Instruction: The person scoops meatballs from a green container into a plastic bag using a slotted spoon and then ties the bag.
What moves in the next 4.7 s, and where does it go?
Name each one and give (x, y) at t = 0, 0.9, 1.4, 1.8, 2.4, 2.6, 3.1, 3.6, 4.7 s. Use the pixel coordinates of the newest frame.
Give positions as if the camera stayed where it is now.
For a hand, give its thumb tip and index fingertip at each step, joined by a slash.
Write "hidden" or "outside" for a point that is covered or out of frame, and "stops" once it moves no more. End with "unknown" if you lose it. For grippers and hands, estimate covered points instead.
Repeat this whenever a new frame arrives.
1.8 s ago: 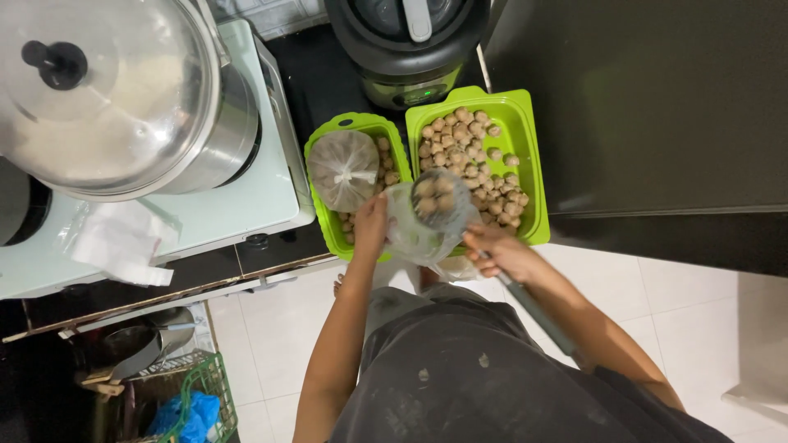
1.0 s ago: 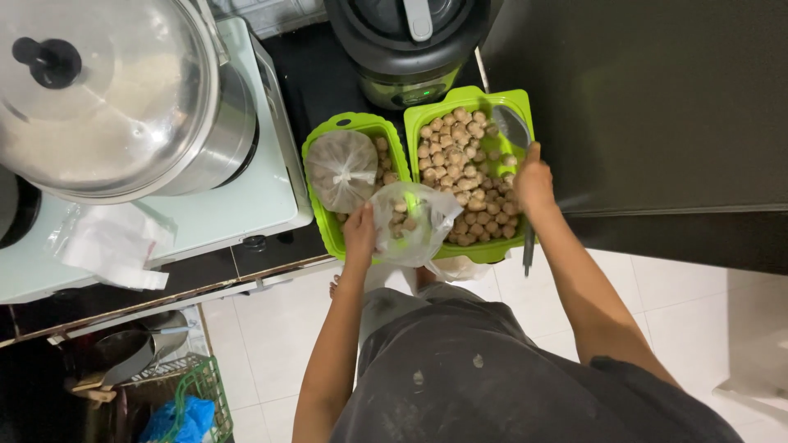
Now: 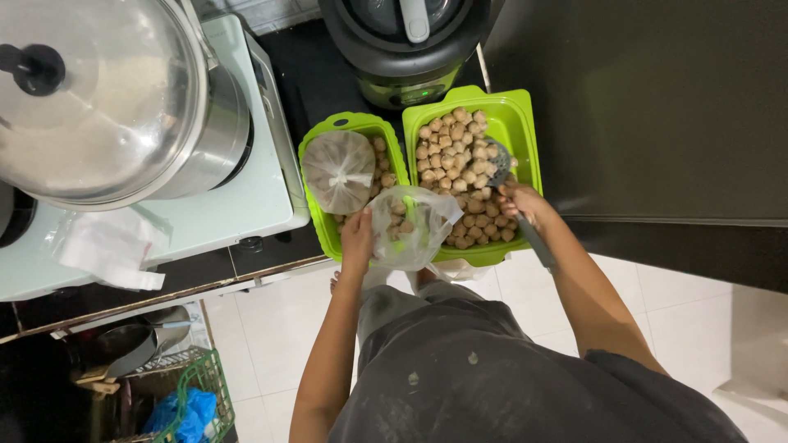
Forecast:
grey slotted spoon: (496, 165) (507, 165) (494, 170) (436, 205) (422, 200) (415, 212) (419, 216) (513, 127) (483, 148)
clear plastic bag of meatballs: (411, 228) (415, 227) (415, 226) (411, 234) (407, 241) (408, 248) (411, 248) (415, 230) (413, 224)
left hand: (367, 205)/(369, 206) (371, 205)/(373, 204) (374, 202)/(375, 202) (375, 199)/(376, 200) (404, 200)/(384, 184) (391, 201)/(387, 227) (396, 212)/(404, 215) (398, 218)/(384, 203) (399, 216)/(388, 201)
right hand: (497, 187)/(498, 186) (512, 192)/(509, 188) (505, 201)/(502, 198) (460, 227)/(458, 217) (446, 232)/(440, 233) (441, 243)/(439, 230) (447, 246)/(440, 229) (523, 163)/(533, 145) (490, 169)/(494, 169)

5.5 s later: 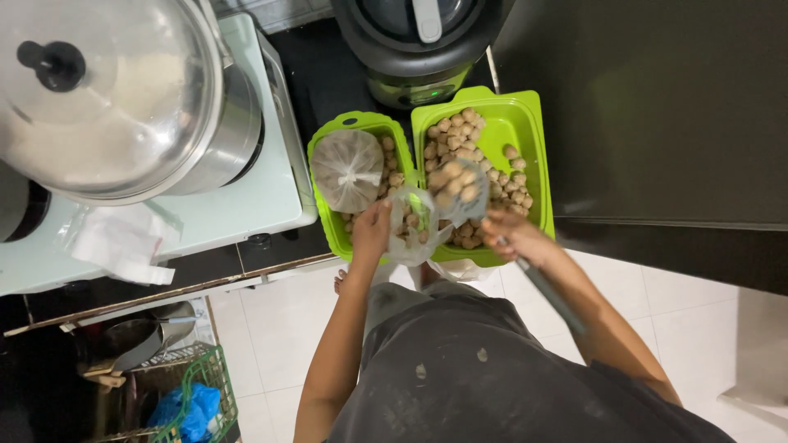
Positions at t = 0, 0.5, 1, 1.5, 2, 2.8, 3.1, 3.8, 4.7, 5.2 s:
grey slotted spoon: (461, 194) (436, 190) (425, 178) (523, 138) (517, 151) (510, 171) (519, 173) (433, 212) (517, 156) (505, 168)
clear plastic bag of meatballs: (414, 225) (401, 228) (401, 232) (423, 234) (428, 235) (424, 234) (426, 234) (421, 241) (412, 230) (413, 229)
left hand: (387, 198)/(384, 200) (361, 201)/(365, 201) (369, 205)/(370, 204) (388, 205)/(392, 203) (391, 210)/(395, 208) (389, 209)/(393, 206) (391, 208)/(394, 205) (386, 198)/(389, 198) (376, 206)/(380, 205) (375, 206)/(379, 204)
right hand: (485, 220)/(480, 217) (457, 218)/(451, 219) (448, 213)/(432, 202) (537, 179)/(541, 171) (533, 184)/(546, 175) (518, 195)/(518, 198) (526, 199)/(525, 201) (459, 234)/(455, 233) (528, 183)/(544, 189) (515, 191)/(515, 198)

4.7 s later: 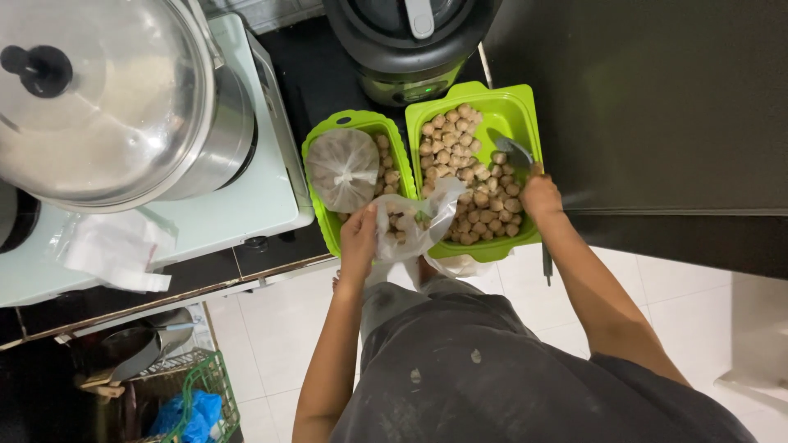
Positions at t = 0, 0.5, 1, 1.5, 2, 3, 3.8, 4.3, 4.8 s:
grey slotted spoon: (512, 148) (501, 161) (505, 157) (416, 204) (518, 136) (496, 167) (468, 172) (414, 188) (496, 134)
right hand: (525, 175)/(540, 180) (512, 183)/(512, 190) (518, 187)/(514, 187) (438, 229)/(446, 234) (529, 165)/(534, 157) (505, 188)/(504, 191) (496, 203)/(485, 199) (443, 219)/(442, 206) (508, 164)/(514, 155)

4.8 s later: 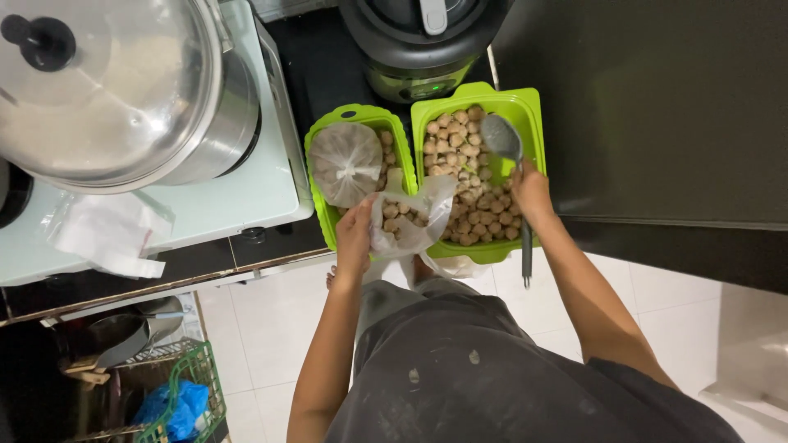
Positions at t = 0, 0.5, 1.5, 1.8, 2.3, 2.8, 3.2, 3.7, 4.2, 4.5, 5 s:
grey slotted spoon: (501, 138) (498, 122) (499, 164) (504, 166) (446, 186) (489, 158) (431, 165) (517, 166) (490, 173) (493, 171) (501, 166)
left hand: (369, 197)/(375, 196) (369, 196)/(376, 196) (372, 197)/(379, 196) (374, 196)/(380, 194) (377, 193)/(383, 186) (366, 195)/(372, 187) (370, 198)/(377, 190) (387, 206)/(394, 193) (380, 205)/(386, 198) (378, 201)/(384, 190) (382, 198)/(385, 185)
right hand: (511, 168)/(518, 160) (518, 151)/(527, 133) (507, 188)/(506, 193) (512, 191)/(508, 193) (473, 215)/(466, 212) (502, 197)/(507, 183) (453, 196)/(444, 191) (529, 197)/(537, 188) (501, 196)/(500, 202) (502, 194)/(501, 198) (509, 190)/(506, 192)

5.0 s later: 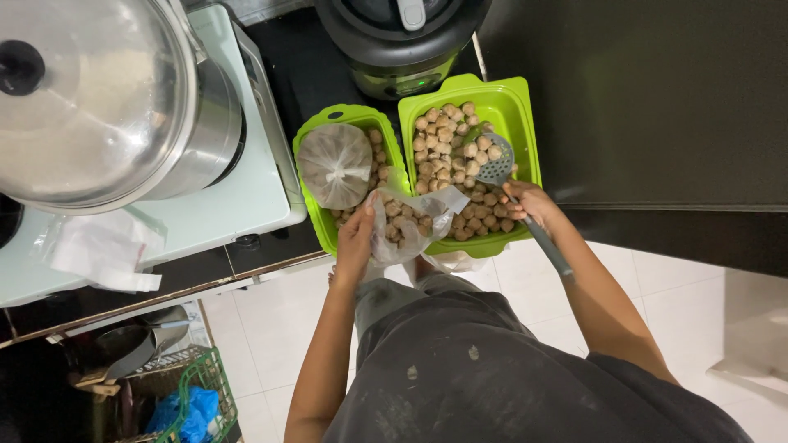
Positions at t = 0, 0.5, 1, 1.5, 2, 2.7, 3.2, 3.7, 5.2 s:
grey slotted spoon: (492, 161) (446, 181) (474, 144) (501, 135) (484, 160) (432, 184) (476, 129) (479, 113) (422, 179)
left hand: (371, 204)/(374, 190) (369, 196)/(373, 183) (355, 203)/(359, 190) (353, 205)/(358, 193) (355, 203)/(359, 193) (361, 197)/(362, 187) (355, 203)/(356, 192) (356, 204)/(358, 195) (357, 199)/(362, 188)
right hand: (503, 185)/(499, 187) (473, 206)/(465, 207) (497, 179)/(496, 175) (506, 168)/(516, 156) (493, 182)/(492, 186) (457, 214)/(453, 218) (495, 164)/(494, 169) (507, 143)/(506, 123) (450, 201)/(444, 215)

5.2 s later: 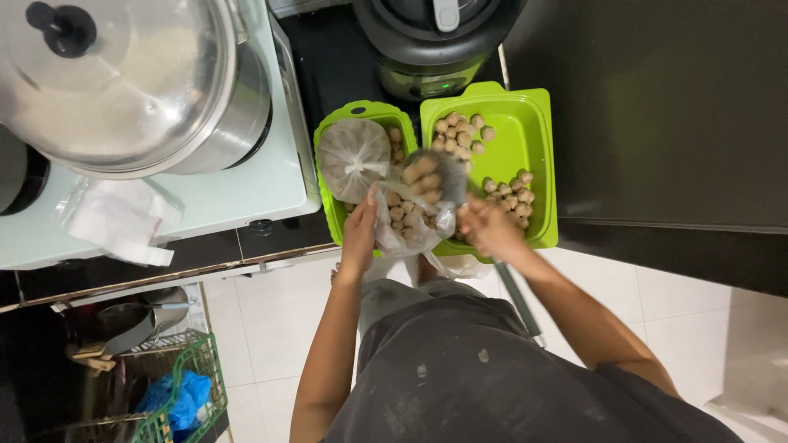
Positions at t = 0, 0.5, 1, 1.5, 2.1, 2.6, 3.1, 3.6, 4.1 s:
grey slotted spoon: (440, 180) (422, 200) (418, 217) (421, 210) (515, 151) (510, 147) stops
clear plastic bag of meatballs: (410, 221) (408, 235) (414, 236) (417, 231) (413, 218) (407, 216) (411, 214) (420, 214) (421, 209)
left hand: (374, 193)/(378, 184) (400, 209)/(363, 173) (395, 203)/(388, 227) (405, 205)/(395, 188) (387, 233)/(384, 188) (385, 221)/(377, 223) (385, 212)/(374, 227) (402, 206)/(392, 210) (407, 201)/(411, 180)
right hand: (464, 204)/(457, 218) (457, 227)/(454, 207) (447, 240)/(442, 207) (453, 235)/(446, 215) (503, 171)/(504, 183) (417, 191)/(441, 171) (460, 204)/(458, 194) (453, 214)/(454, 207) (433, 193)/(433, 167)

